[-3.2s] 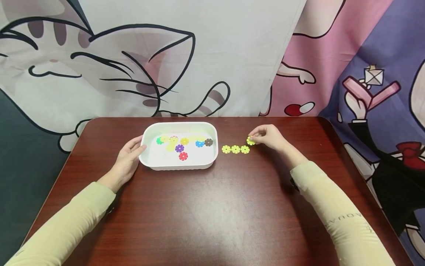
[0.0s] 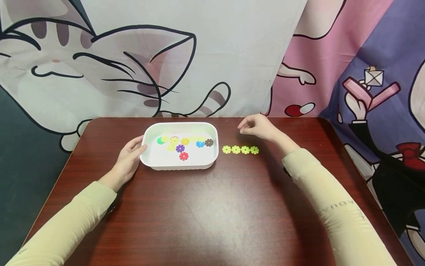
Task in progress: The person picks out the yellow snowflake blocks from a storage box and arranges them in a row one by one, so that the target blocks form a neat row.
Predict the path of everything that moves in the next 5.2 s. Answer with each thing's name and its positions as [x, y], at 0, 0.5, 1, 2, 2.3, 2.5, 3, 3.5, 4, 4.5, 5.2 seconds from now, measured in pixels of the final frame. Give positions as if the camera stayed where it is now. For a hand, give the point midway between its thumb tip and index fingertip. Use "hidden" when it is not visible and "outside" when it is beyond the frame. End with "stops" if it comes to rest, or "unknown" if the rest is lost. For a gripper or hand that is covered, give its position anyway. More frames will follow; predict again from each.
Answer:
right hand: [240, 131] [224, 128] [211, 128] [201, 136] [200, 139] [199, 139] [200, 140] [199, 143] [197, 146] [194, 146] [199, 134]

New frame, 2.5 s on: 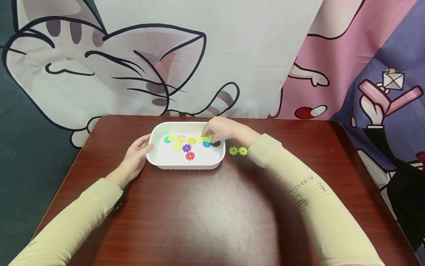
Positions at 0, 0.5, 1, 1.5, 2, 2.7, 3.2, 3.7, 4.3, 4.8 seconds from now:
yellow snowflake block: [209, 139] [208, 139] [208, 140] [206, 144] [204, 145] [208, 132] [225, 128] [248, 126] [268, 135] [272, 146]
right hand: [206, 139] [206, 140] [206, 143] [204, 147] [201, 147] [206, 134] [223, 130] [247, 128] [267, 137] [271, 147]

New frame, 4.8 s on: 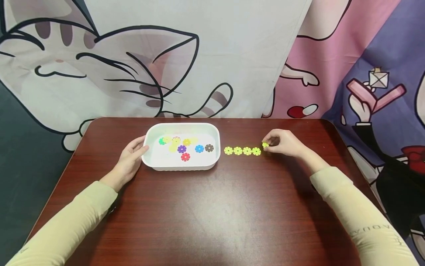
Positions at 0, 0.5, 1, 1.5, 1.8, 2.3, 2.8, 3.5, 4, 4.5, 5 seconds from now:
right hand: [265, 146] [265, 152] [264, 152] [263, 150] [262, 141] [243, 129] [218, 128] [197, 136] [191, 140] stops

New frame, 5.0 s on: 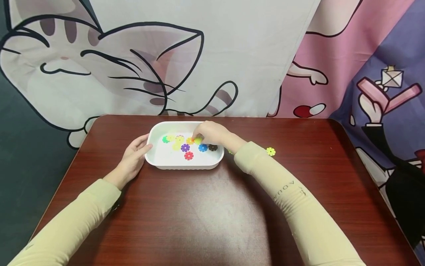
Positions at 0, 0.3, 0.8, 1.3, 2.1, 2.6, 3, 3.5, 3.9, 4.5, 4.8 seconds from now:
yellow snowflake block: [198, 140] [196, 141] [196, 141] [195, 142] [212, 129] [235, 128] [252, 132] [272, 140] [280, 147] [282, 152] [281, 151]
right hand: [196, 140] [194, 143] [194, 140] [193, 138] [212, 124] [235, 124] [254, 128] [274, 135] [282, 142] [283, 148] [282, 148]

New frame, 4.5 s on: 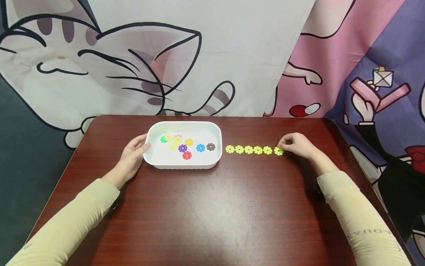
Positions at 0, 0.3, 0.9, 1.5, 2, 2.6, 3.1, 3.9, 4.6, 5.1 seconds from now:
right hand: [280, 147] [279, 147] [278, 147] [277, 145] [265, 136] [239, 125] [216, 122] [187, 130] [173, 137] [175, 140]

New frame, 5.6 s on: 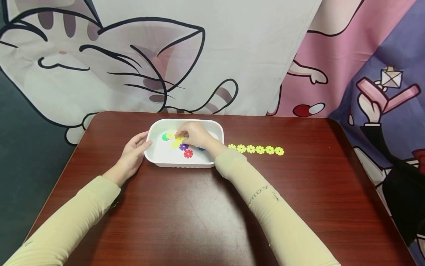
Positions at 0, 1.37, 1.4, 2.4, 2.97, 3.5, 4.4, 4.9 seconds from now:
yellow snowflake block: [180, 140] [180, 141] [180, 141] [180, 141] [189, 141] [204, 133] [235, 128] [252, 130]
right hand: [177, 140] [176, 142] [176, 143] [176, 142] [183, 136] [199, 128] [232, 123] [250, 125]

